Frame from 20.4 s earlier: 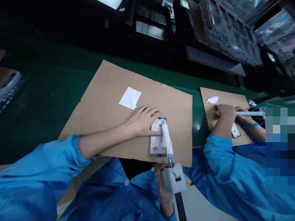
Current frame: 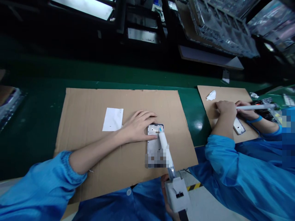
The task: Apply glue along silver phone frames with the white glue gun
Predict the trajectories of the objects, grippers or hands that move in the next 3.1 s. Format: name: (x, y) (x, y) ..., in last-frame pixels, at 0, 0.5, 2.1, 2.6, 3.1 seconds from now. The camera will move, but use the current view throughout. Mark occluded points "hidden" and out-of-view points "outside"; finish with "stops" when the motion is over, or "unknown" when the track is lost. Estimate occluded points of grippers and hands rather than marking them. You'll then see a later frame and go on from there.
white glue gun: (171, 173) (172, 172) hidden (169, 166) (171, 163)

